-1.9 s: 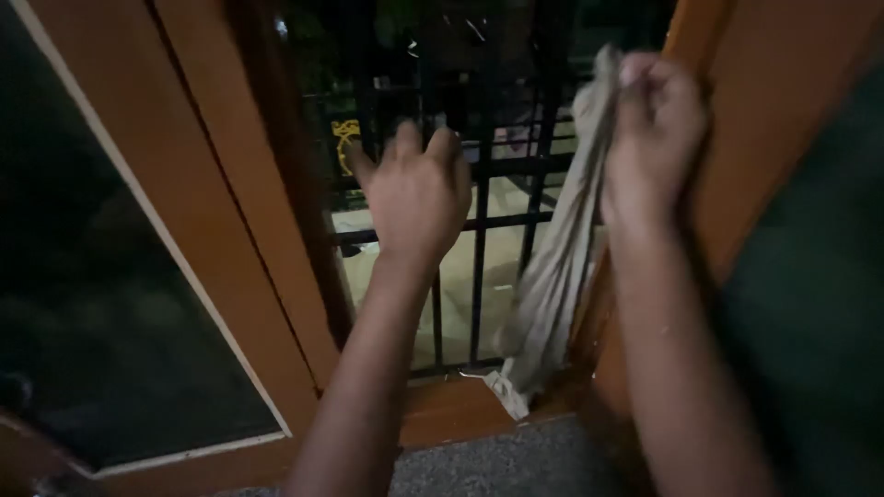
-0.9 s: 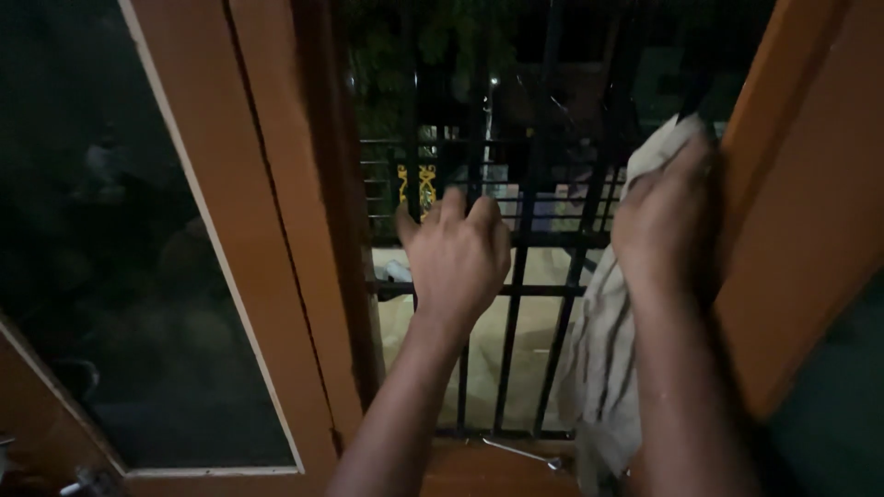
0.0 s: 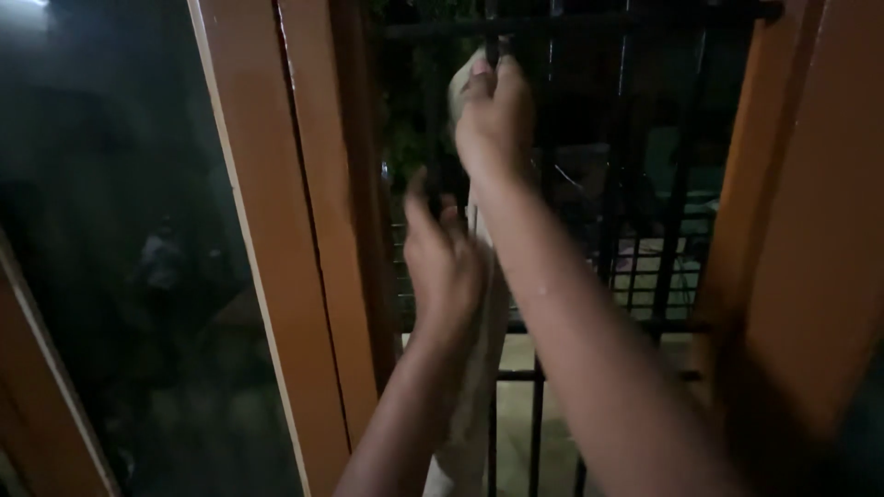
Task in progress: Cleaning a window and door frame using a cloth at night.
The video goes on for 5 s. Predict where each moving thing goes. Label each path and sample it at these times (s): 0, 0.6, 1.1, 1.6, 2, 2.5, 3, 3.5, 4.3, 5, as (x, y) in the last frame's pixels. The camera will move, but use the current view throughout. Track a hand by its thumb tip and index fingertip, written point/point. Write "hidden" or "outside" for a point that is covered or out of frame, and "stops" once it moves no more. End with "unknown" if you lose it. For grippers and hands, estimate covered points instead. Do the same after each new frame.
beige cleaning cloth: (477, 304) (510, 352) (510, 409) (507, 439) (520, 367) (495, 334) (467, 353) (461, 307) (479, 281) (582, 289)
left hand: (445, 211)/(416, 168) (448, 209)/(440, 186) (453, 217)/(432, 186) (473, 222)/(430, 183) (437, 218)/(428, 195) (447, 230)/(453, 203) (397, 231)/(449, 220) (406, 229)/(431, 203) (418, 231)/(427, 212) (437, 235)/(430, 210)
right hand: (480, 68)/(497, 57) (486, 150)/(486, 151) (511, 221)/(473, 251) (504, 294)/(519, 253) (542, 310)/(553, 244) (429, 156)/(430, 147) (430, 223)/(427, 202) (407, 124)/(391, 75) (492, 109)/(450, 25) (540, 59)/outside

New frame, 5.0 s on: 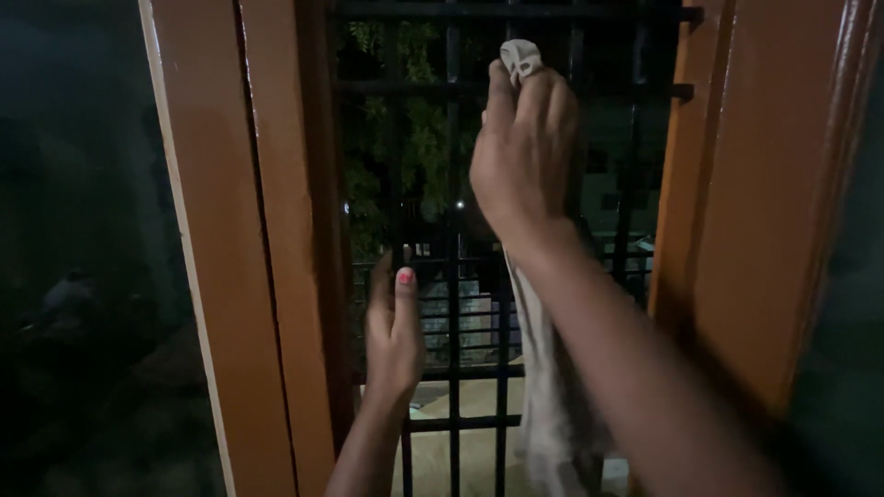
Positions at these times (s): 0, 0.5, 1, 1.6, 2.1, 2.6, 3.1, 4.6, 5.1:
beige cleaning cloth: (546, 318) (519, 309) (458, 326) (466, 299) (547, 300) (619, 330) (594, 349) (590, 312) (538, 231)
left hand: (405, 272)/(393, 249) (409, 274)/(375, 253) (417, 281)/(373, 258) (405, 285)/(377, 258) (418, 288)/(386, 257) (434, 278)/(397, 244) (419, 286)/(393, 249) (413, 293)/(378, 253) (425, 304)/(389, 258)
right hand: (494, 111)/(509, 61) (513, 88)/(502, 74) (346, 94)/(331, 67) (414, 88)/(402, 69) (556, 95)/(533, 80) (657, 116)/(674, 45) (622, 187)/(639, 133) (617, 122)/(606, 83) outside

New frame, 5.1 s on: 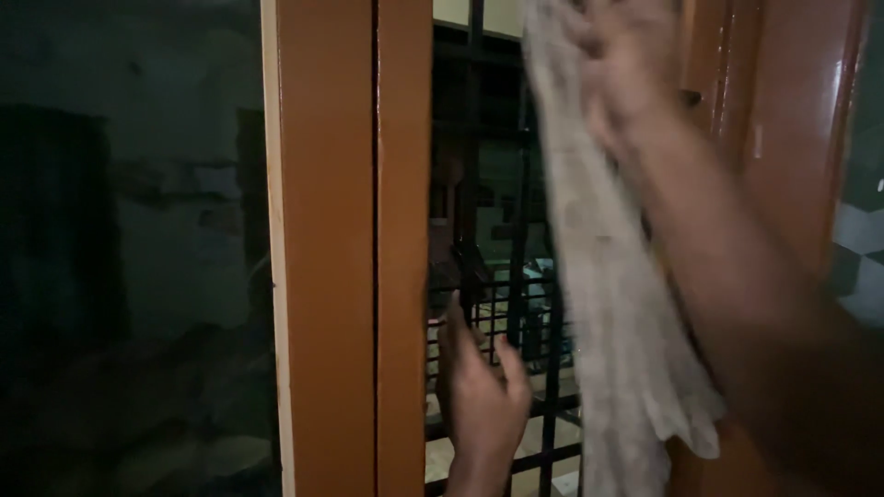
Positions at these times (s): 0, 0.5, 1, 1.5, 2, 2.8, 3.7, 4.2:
beige cleaning cloth: (615, 262) (502, 301) (671, 296) (567, 293) (496, 312) (624, 328) (626, 472) outside
left hand: (498, 339)/(447, 289) (496, 331)/(450, 287) (505, 337)/(454, 287) (513, 329)/(455, 286) (517, 333)/(470, 296) (526, 335)/(467, 285) outside/(572, 449) outside
right hand: (592, 14)/outside (502, 49)/(481, 29) (698, 92)/(697, 58) (553, 104)/(587, 69) (441, 132)/(434, 79) (645, 137)/(702, 97) (598, 365)/(621, 350) (607, 466)/(626, 427)

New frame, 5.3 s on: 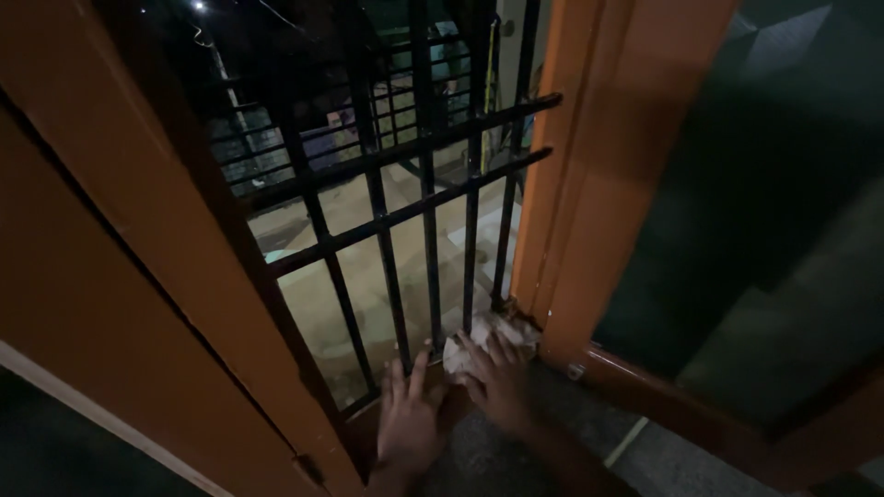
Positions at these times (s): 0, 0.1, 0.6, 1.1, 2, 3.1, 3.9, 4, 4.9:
beige cleaning cloth: (486, 345) (492, 360) (498, 397) (489, 396) (524, 426) outside outside outside outside
left hand: (445, 421)/(444, 381) (441, 422)/(435, 389) (442, 453)/(435, 405) outside outside outside outside outside outside
right hand: (462, 375)/(466, 333) (475, 397)/(479, 360) (507, 382)/(519, 340) (491, 424)/(502, 386) (533, 445)/(533, 405) outside (493, 494)/(491, 488) (497, 465)/(497, 455) outside

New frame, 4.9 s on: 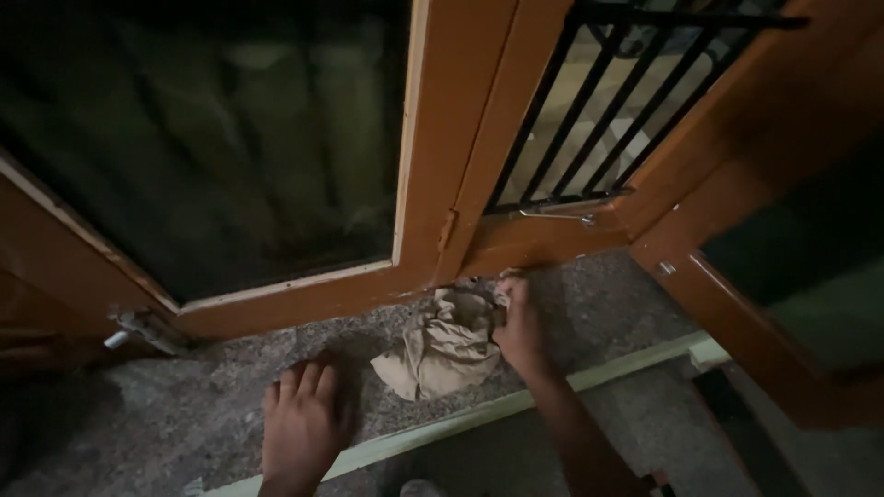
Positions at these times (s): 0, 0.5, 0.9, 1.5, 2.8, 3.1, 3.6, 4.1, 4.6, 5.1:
beige cleaning cloth: (445, 345) (418, 369) (350, 395) (374, 371) (388, 354) (403, 358) (819, 364) (732, 331) (662, 277) (669, 312)
wood-framed patterned glass window shutter: (801, 255) (801, 255) (801, 255) (801, 255) (801, 255) outside outside outside outside outside
left hand: (347, 396)/(336, 363) (375, 396)/(344, 356) (346, 400)/(317, 358) (334, 400)/(318, 370) (420, 362)/(406, 340) (475, 327)/(458, 310) outside/(873, 374) (744, 302)/(719, 282) (699, 276)/(702, 248) (705, 337)/(725, 301)
right hand: (501, 312)/(509, 289) (452, 349)/(436, 337) (349, 355)/(323, 345) (434, 331)/(431, 289) (719, 448)/(720, 433) outside/(883, 434) outside outside outside/(856, 413) outside

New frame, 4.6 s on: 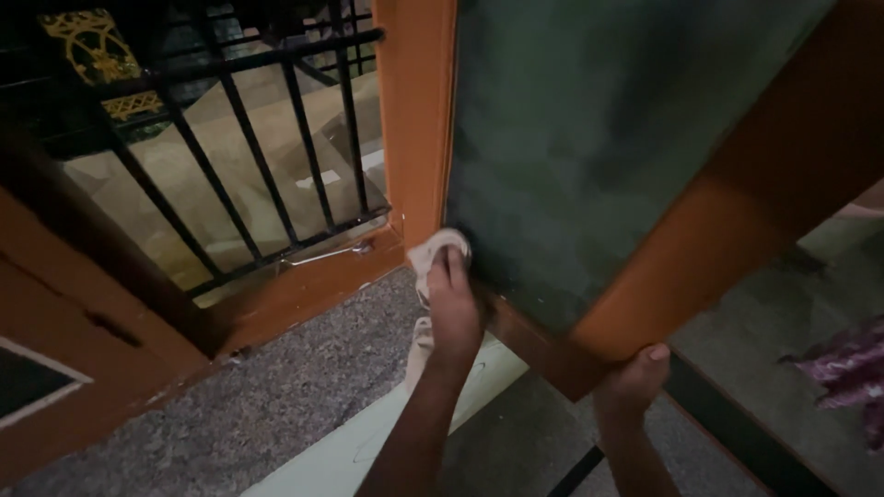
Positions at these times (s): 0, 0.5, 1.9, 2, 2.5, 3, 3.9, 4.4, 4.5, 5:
beige cleaning cloth: (431, 283) (446, 315) (518, 324) (522, 320) (461, 260) (541, 336) (484, 275) (468, 49) (470, 14) (527, 150)
wood-framed patterned glass window shutter: (594, 166) (581, 170) (603, 142) (597, 141) (598, 158) (610, 150) (630, 117) (621, 55) (609, 56) outside
left hand: (462, 269)/(454, 243) (486, 325)/(487, 285) (545, 335)/(553, 317) (549, 329)/(557, 310) (470, 249)/(452, 231) (558, 329)/(559, 311) (473, 226)/(465, 218) outside outside (611, 190)/(610, 163)
right hand: (657, 347)/(625, 341) (642, 345)/(616, 307) (613, 320)/(636, 313) (630, 319)/(632, 303) (650, 331)/(628, 318) (650, 326)/(646, 319) (677, 324)/(672, 293) (647, 379)/(648, 345) (647, 375)/(648, 344) (698, 282)/(687, 260)

